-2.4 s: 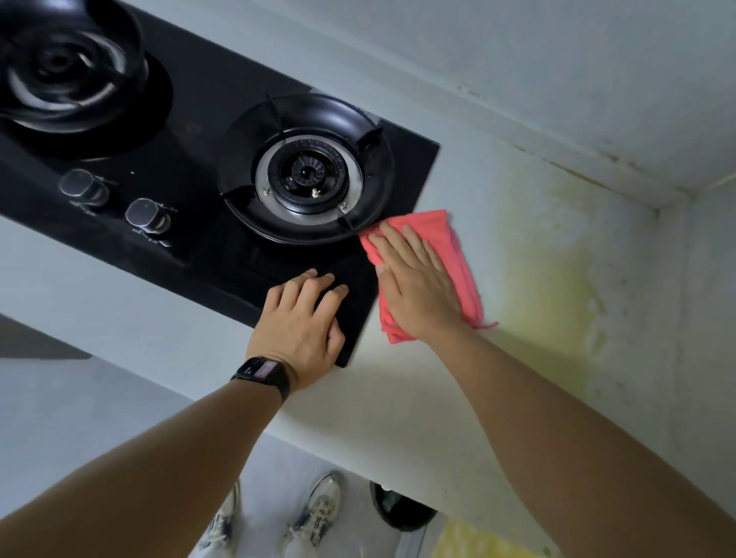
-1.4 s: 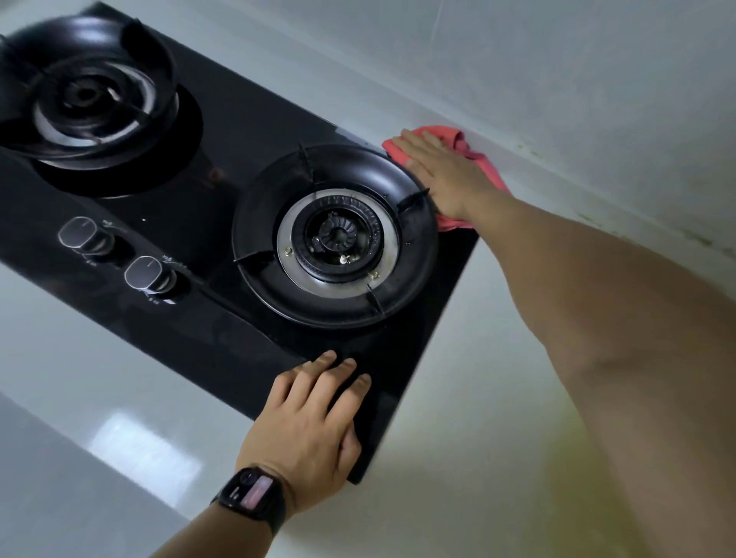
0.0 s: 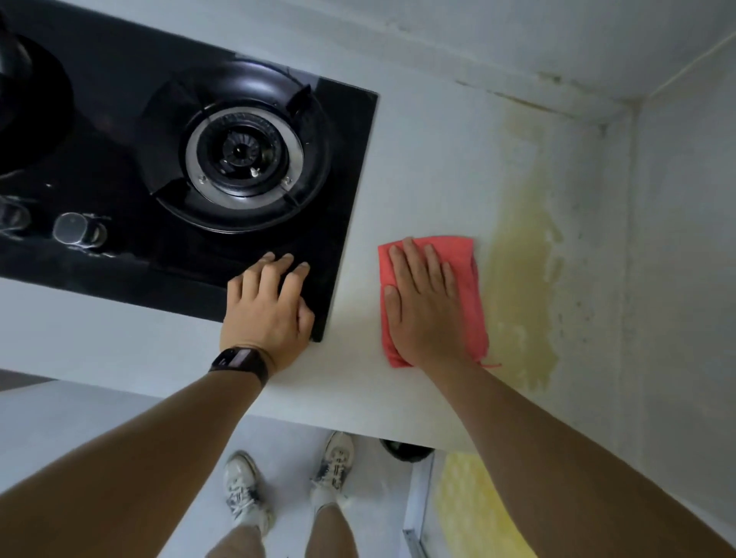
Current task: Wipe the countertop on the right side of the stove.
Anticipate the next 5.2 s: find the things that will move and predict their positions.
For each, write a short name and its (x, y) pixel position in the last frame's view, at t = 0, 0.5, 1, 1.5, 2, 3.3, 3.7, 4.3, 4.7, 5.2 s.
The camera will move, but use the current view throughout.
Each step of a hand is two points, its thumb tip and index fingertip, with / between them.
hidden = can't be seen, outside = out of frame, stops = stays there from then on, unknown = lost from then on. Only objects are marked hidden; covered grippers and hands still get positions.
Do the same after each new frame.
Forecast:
coral red cleaning rag: (432, 300) (418, 170) (404, 229) (413, 364) (472, 415) (569, 328) (574, 253) (582, 173) (584, 156) (562, 149)
left hand: (299, 302)/(296, 272) (299, 301)/(295, 269) (297, 303)/(297, 268) (300, 305)/(297, 272) (342, 329)/(354, 287) (400, 313)/(389, 277) stops
right hand: (394, 287)/(400, 251) (382, 153)/(390, 119) (362, 219)/(374, 181) (371, 352)/(382, 312) (433, 398)/(443, 356) (543, 304)/(561, 273) (549, 236)/(565, 203) (558, 154)/(570, 123) (568, 139)/(574, 114) (543, 130)/(544, 111)

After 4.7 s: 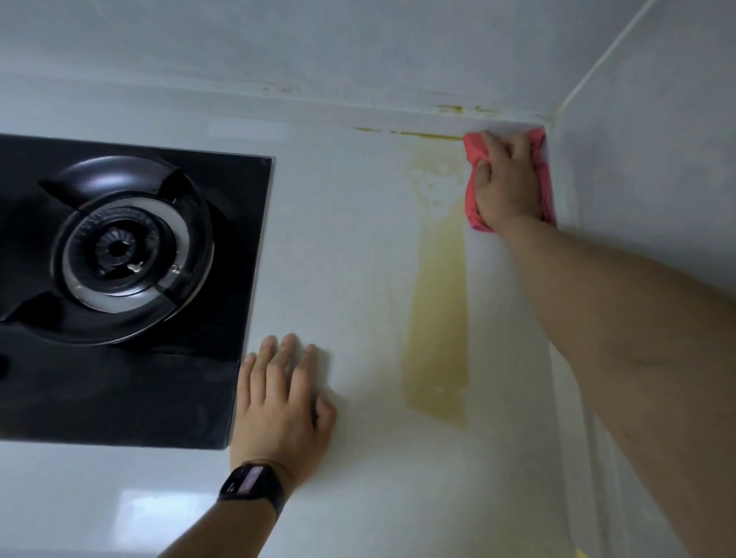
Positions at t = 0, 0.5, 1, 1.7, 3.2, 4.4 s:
coral red cleaning rag: (508, 179) (483, 175) (459, 173) (409, 164) (413, 251) (397, 339)
right hand: (485, 165)/(488, 137) (457, 161)/(456, 140) (430, 157)/(432, 136) (375, 153)/(376, 139) (370, 235)/(389, 199) (356, 317)/(386, 281)

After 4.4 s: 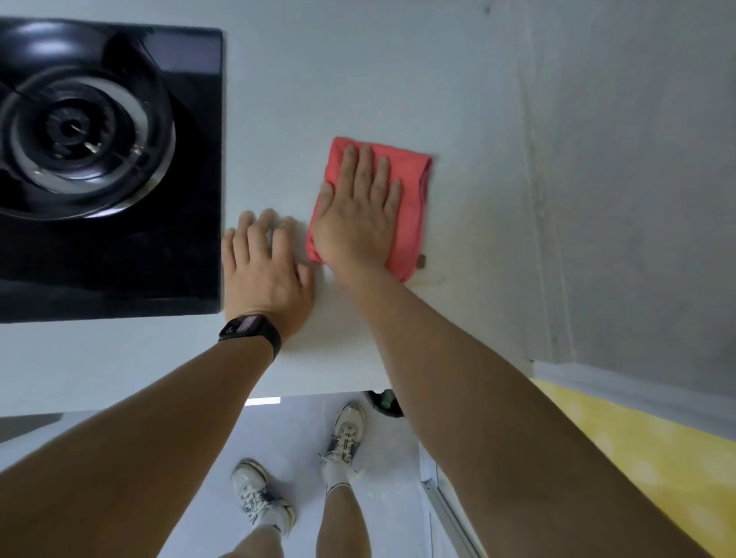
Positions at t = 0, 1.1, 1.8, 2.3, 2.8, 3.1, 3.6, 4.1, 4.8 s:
coral red cleaning rag: (371, 208) (396, 211) (362, 50) (455, 41) (432, 3) outside (437, 9) outside outside
left hand: (297, 264)/(283, 228) (293, 267)/(283, 227) (297, 228)/(297, 204) (251, 131)/(244, 114) (249, 131)/(243, 116) (248, 131)/(242, 117) (249, 130)/(242, 114) (247, 135)/(245, 116) (247, 136)/(244, 116)
right hand: (330, 186)/(356, 151) (353, 205)/(359, 166) (318, 42)/(315, 4) outside/(488, 4) outside outside outside outside outside

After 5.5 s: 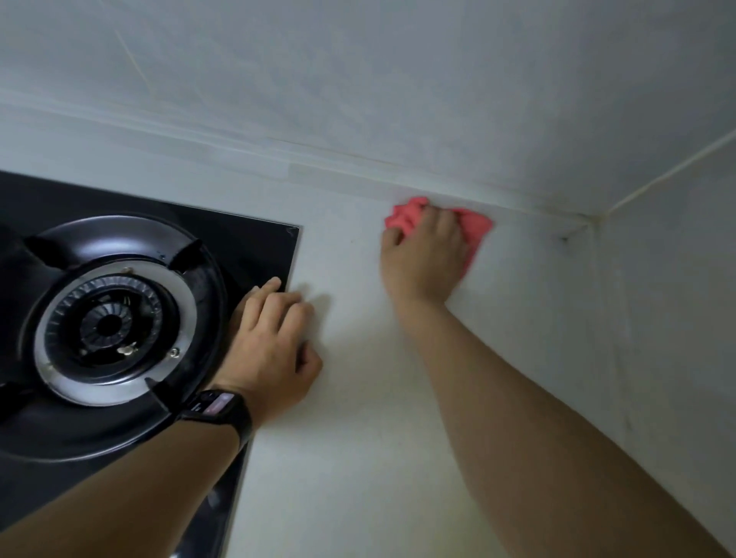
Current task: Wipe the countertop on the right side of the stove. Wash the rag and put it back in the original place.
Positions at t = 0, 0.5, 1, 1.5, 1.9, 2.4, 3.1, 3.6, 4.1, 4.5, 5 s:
coral red cleaning rag: (438, 234) (453, 234) (572, 223) (561, 252) (574, 372) outside outside outside hidden hidden hidden
left hand: (300, 343)/(299, 314) (304, 343)/(298, 313) (308, 345)/(300, 317) (309, 346)/(299, 314) (302, 355)/(297, 321) outside/(366, 534) outside outside unknown
right hand: (397, 234)/(422, 227) (443, 255)/(447, 223) (557, 242)/(580, 220) (550, 250)/(582, 233) (563, 382)/(592, 360) outside outside outside unknown

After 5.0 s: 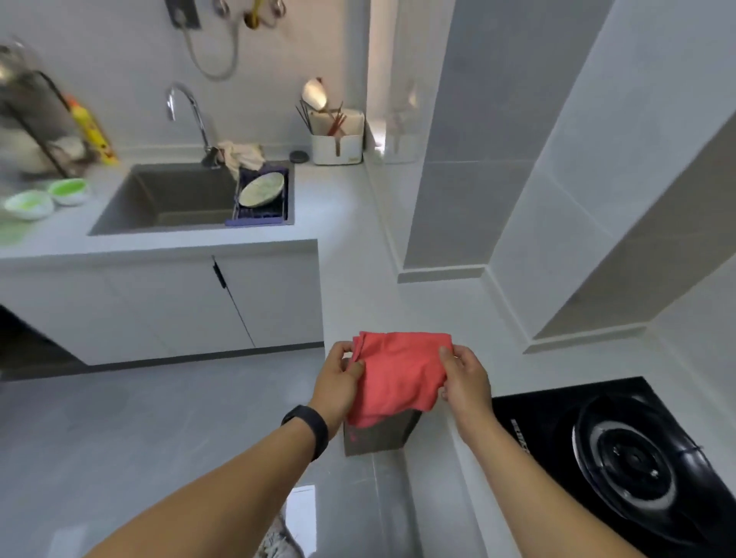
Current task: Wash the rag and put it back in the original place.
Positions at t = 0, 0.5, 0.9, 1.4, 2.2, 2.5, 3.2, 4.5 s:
coral red cleaning rag: (398, 374) (251, 262) (188, 225) (131, 158) (140, 132) (146, 133) (153, 138) (324, 129)
left hand: (358, 365)/(365, 354) (219, 261)/(223, 264) (156, 225)/(163, 229) (104, 150)/(104, 150) (118, 122)/(120, 121) (131, 127)/(131, 117) (148, 127)/(154, 128) (308, 126)/(305, 126)
right hand: (442, 347)/(437, 352) (282, 232)/(284, 242) (217, 193)/(218, 196) (165, 136)/(163, 146) (166, 109)/(166, 119) (165, 115)/(168, 120) (148, 119)/(163, 128) (348, 107)/(347, 109)

